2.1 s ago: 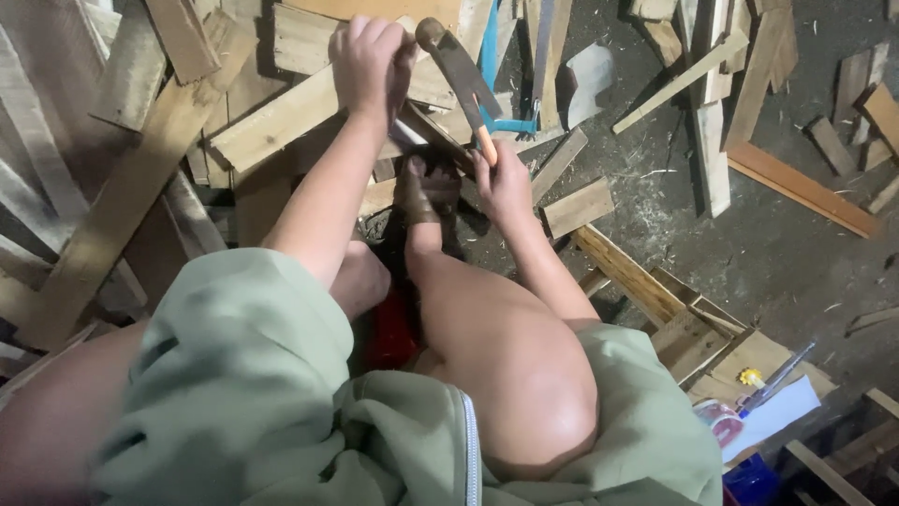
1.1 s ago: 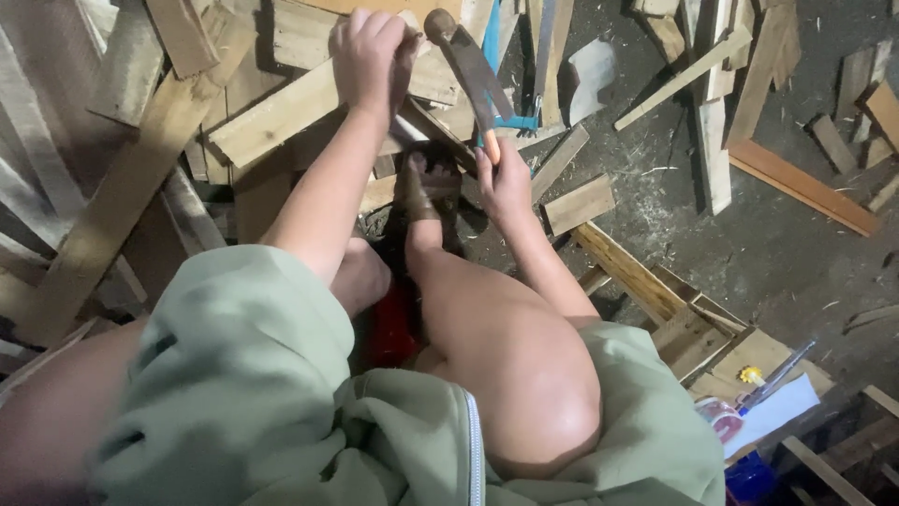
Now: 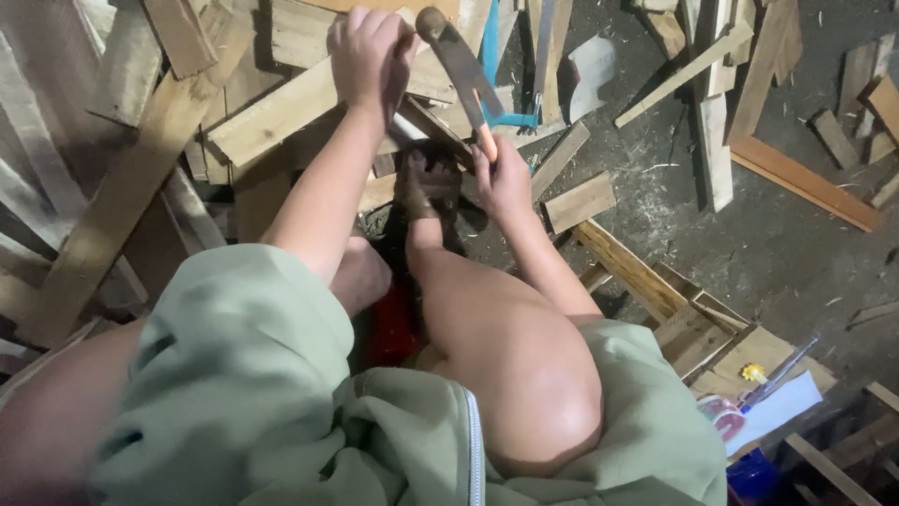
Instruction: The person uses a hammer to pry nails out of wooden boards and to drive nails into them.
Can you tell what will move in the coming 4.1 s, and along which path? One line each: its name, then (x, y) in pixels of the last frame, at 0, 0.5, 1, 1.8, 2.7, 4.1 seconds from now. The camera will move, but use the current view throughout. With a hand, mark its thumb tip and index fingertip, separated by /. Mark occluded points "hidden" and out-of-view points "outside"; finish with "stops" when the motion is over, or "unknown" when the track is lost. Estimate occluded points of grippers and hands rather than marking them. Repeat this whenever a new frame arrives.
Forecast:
claw hammer with orange and black handle: (486, 141) (481, 133) (477, 139) (487, 133) (487, 130) (495, 115)
right hand: (479, 150)/(482, 149) (476, 144)/(487, 153) (472, 152)/(481, 156) (481, 145)/(485, 145) (481, 148)/(486, 145) (488, 131)/(496, 140)

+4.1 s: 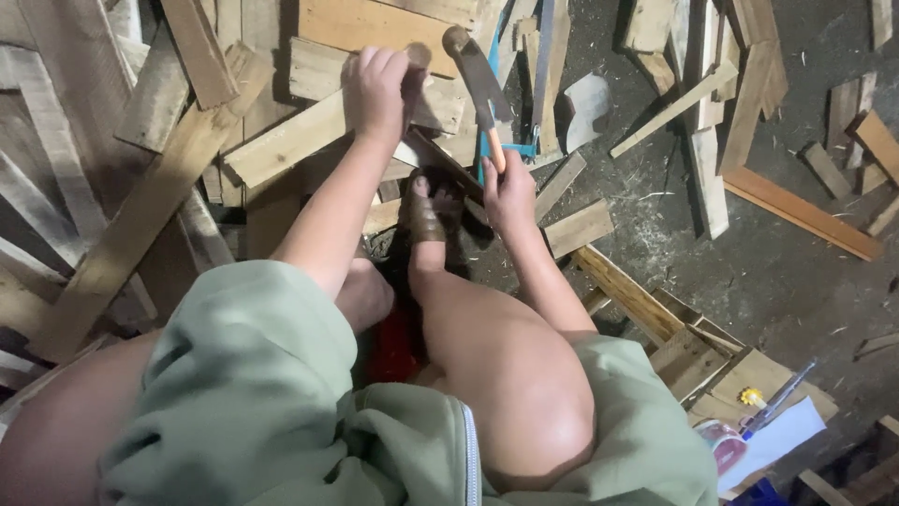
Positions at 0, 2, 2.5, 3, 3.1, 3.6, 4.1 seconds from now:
claw hammer with orange and black handle: (494, 146) (523, 133) (523, 133) (523, 133) (523, 133) (495, 124) (493, 114)
short pale wooden board: (323, 121) (372, 134) (372, 134) (372, 134) (372, 134) (367, 138) (362, 138)
right hand: (487, 161)/(495, 170) outside outside outside (383, 430)/(317, 403) (489, 135)/(509, 119) (473, 134)/(500, 126)

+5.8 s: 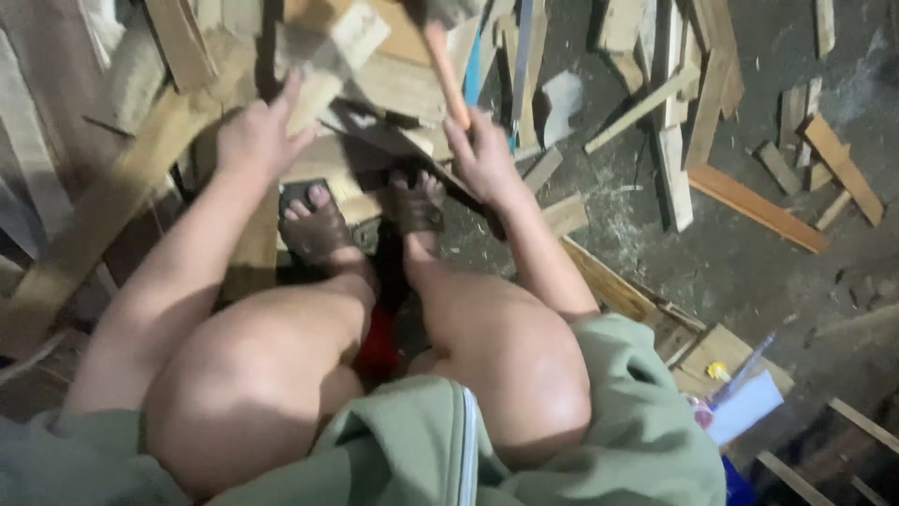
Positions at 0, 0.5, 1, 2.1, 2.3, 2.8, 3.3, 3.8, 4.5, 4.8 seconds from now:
claw hammer with orange and black handle: (457, 108) (458, 99) (435, 105) (449, 106) (465, 103) (465, 115) (471, 117) (450, 121) (472, 126) (459, 131)
short pale wooden board: (312, 90) (309, 84) (311, 83) (306, 86) (308, 85) (310, 89) (314, 89) (316, 86) (322, 82) (332, 90)
left hand: (314, 123)/(292, 67) (314, 120)/(291, 65) (316, 118)/(293, 65) (315, 121)/(291, 67) (316, 121)/(292, 65) (318, 124)/(292, 78) (319, 125)/(296, 69) (323, 122)/(295, 65) (315, 122)/(292, 66) (334, 130)/(295, 69)
right hand: (443, 120)/(445, 131) (445, 107)/(446, 119) (421, 113)/(419, 114) (438, 118)/(445, 130) (449, 115)/(456, 128) (449, 125)/(454, 131) (452, 127)/(452, 134) (437, 129)/(443, 139) (461, 136)/(463, 145) (451, 140)/(454, 149)

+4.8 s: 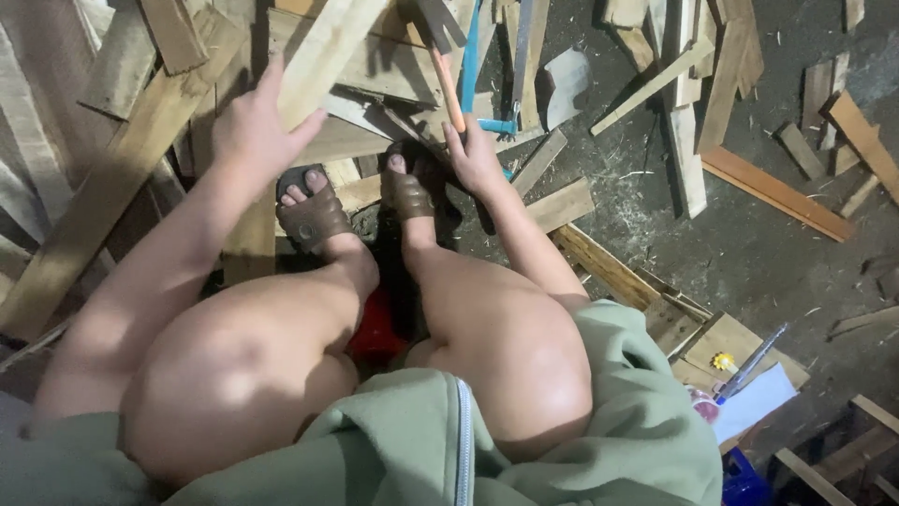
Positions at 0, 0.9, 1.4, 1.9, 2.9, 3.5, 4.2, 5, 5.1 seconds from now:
claw hammer with orange and black handle: (455, 115) (457, 105) (471, 89) stops
short pale wooden board: (312, 70) (248, 110) (240, 100) (258, 104) (157, 65) (162, 87) (269, 74) (216, 67) (231, 66)
narrow brown wooden slat: (426, 146) (426, 146) (426, 146) (424, 145) (414, 142) (415, 142) (348, 88) (329, 99) (327, 103)
left hand: (322, 115)/(282, 53) (252, 132)/(265, 119) (262, 126)/(255, 105) (238, 112)/(254, 127) (186, 37)/(135, 31) (147, 32)/(125, 37) (311, 154)/(248, 115) (245, 55)/(185, 39) (257, 50)/(188, 29)
right hand: (445, 125)/(449, 135) (448, 123)/(450, 126) (463, 107)/(481, 90) (425, 155)/(432, 139) (415, 145)/(424, 133) (424, 139)/(428, 130) (349, 90)/(350, 88) (393, 134)/(384, 78) (381, 137)/(383, 86)

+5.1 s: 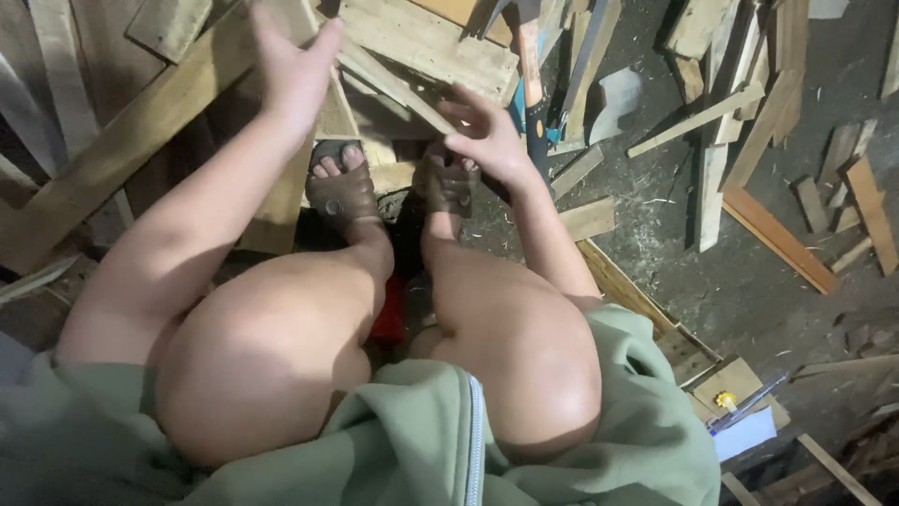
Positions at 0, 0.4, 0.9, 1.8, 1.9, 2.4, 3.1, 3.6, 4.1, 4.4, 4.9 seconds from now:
short pale wooden board: (302, 31) (317, 22) (330, 34) (311, 35) (310, 36) (302, 42) (311, 46) (309, 49) (314, 49) stops
narrow brown wooden slat: (399, 90) (462, 45) (456, 58) (471, 69) (472, 70) (473, 73) stops
left hand: (334, 21)/outside (361, 38)/outside (334, 68)/(310, 17) (313, 53)/(281, 62) (313, 53)/(283, 65) (310, 56)/(289, 31) (311, 70)/(295, 35) (313, 69)/(283, 57) (317, 68)/(291, 59) (320, 78)/(305, 38) (317, 74)/(302, 39)
right hand: (447, 135)/(452, 81) (481, 101)/(481, 84) (480, 98)/(486, 79) (479, 96)/(486, 76) stops

